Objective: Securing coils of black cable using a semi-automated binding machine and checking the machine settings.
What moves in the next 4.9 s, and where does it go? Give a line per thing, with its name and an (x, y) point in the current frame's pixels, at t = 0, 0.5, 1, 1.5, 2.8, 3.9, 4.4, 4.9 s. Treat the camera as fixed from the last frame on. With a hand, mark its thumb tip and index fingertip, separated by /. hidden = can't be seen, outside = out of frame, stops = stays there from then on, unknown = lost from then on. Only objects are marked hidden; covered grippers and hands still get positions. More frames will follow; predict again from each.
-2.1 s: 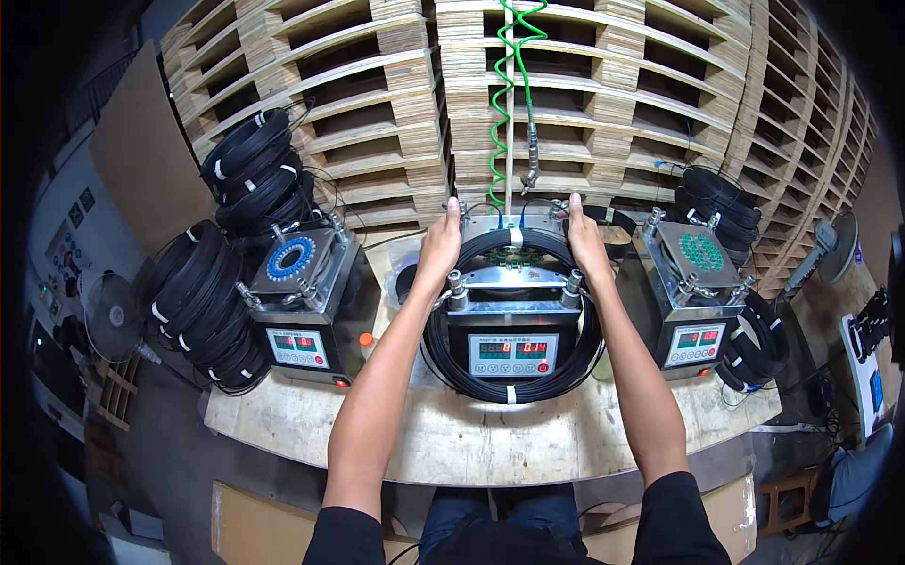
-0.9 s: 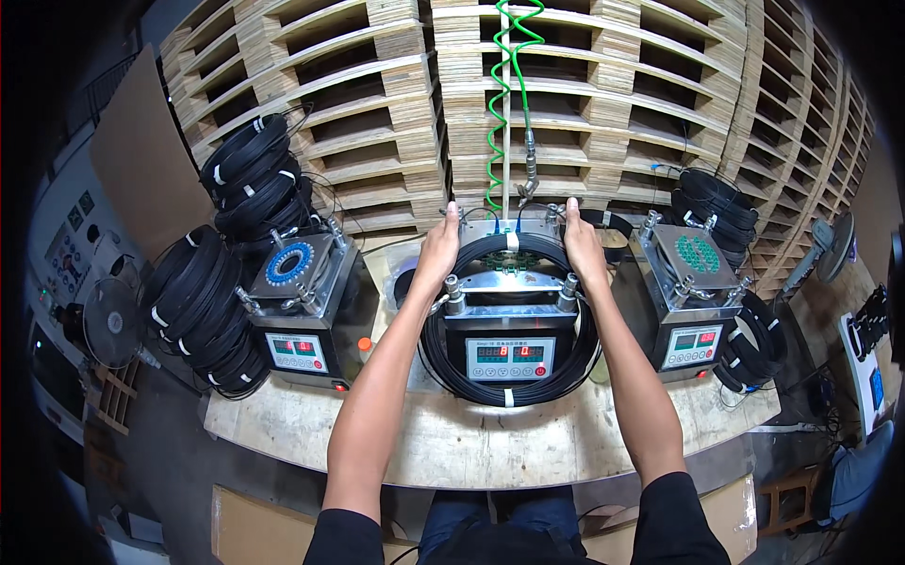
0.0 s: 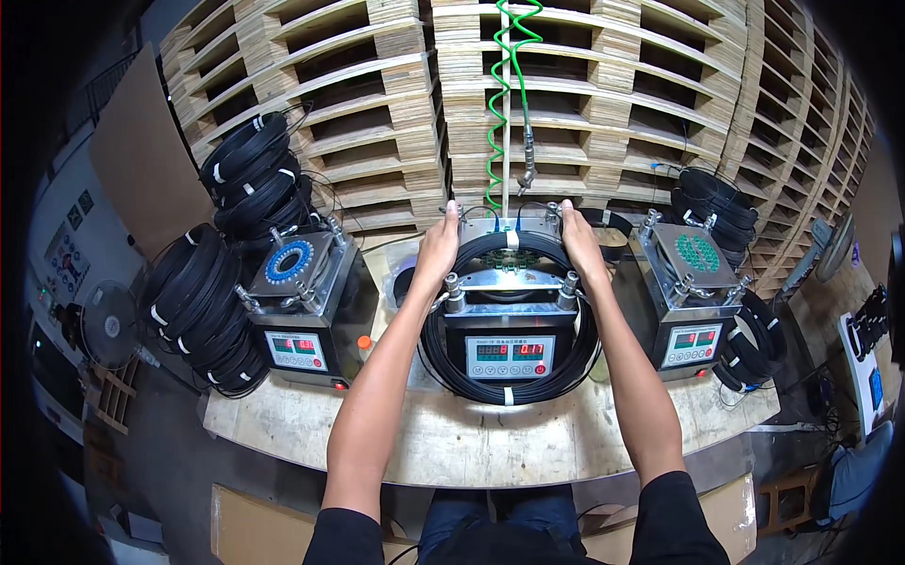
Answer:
left hand: (451, 202)/(457, 232) (450, 204)/(457, 228) (451, 207)/(444, 218) (449, 208)/(443, 215) (446, 204)/(451, 221) (445, 204)/(452, 234) (447, 204)/(455, 232) (448, 204)/(457, 228)

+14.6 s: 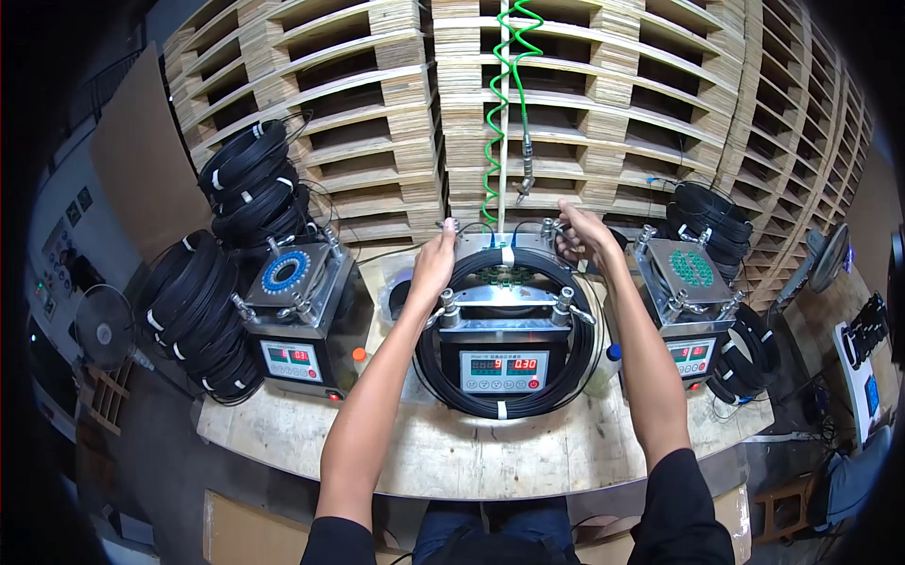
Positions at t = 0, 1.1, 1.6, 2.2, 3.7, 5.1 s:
left hand: (445, 221)/(452, 246) (452, 223)/(457, 246) (449, 223)/(446, 237) (445, 218)/(453, 227) (441, 324)/(435, 313) (475, 313)/(441, 271)
right hand: (560, 201)/(556, 228) (556, 220)/(554, 215) (531, 217)/(530, 215) (580, 216)/(574, 205) (562, 260)/(559, 253) (580, 323)/(589, 312)

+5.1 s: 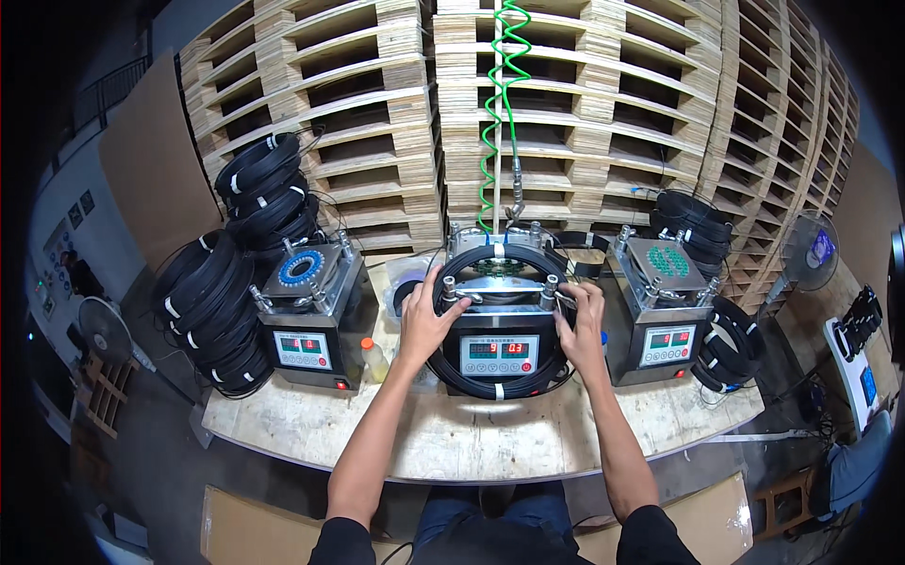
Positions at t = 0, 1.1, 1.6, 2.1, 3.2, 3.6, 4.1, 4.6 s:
left hand: (470, 302)/(440, 267) (464, 245)/(456, 242) (486, 247)/(484, 235) (485, 240)/(478, 232) (477, 210)/(480, 218) (460, 233)/(474, 227) (452, 260)/(466, 254) (466, 260)/(467, 251)
right hand: (563, 308)/(571, 298) (515, 246)/(509, 242) (514, 244)/(515, 240) (516, 245)/(517, 236) (497, 221)/(494, 212) (526, 222)/(530, 220) (545, 256)/(518, 243) (517, 260)/(525, 248)

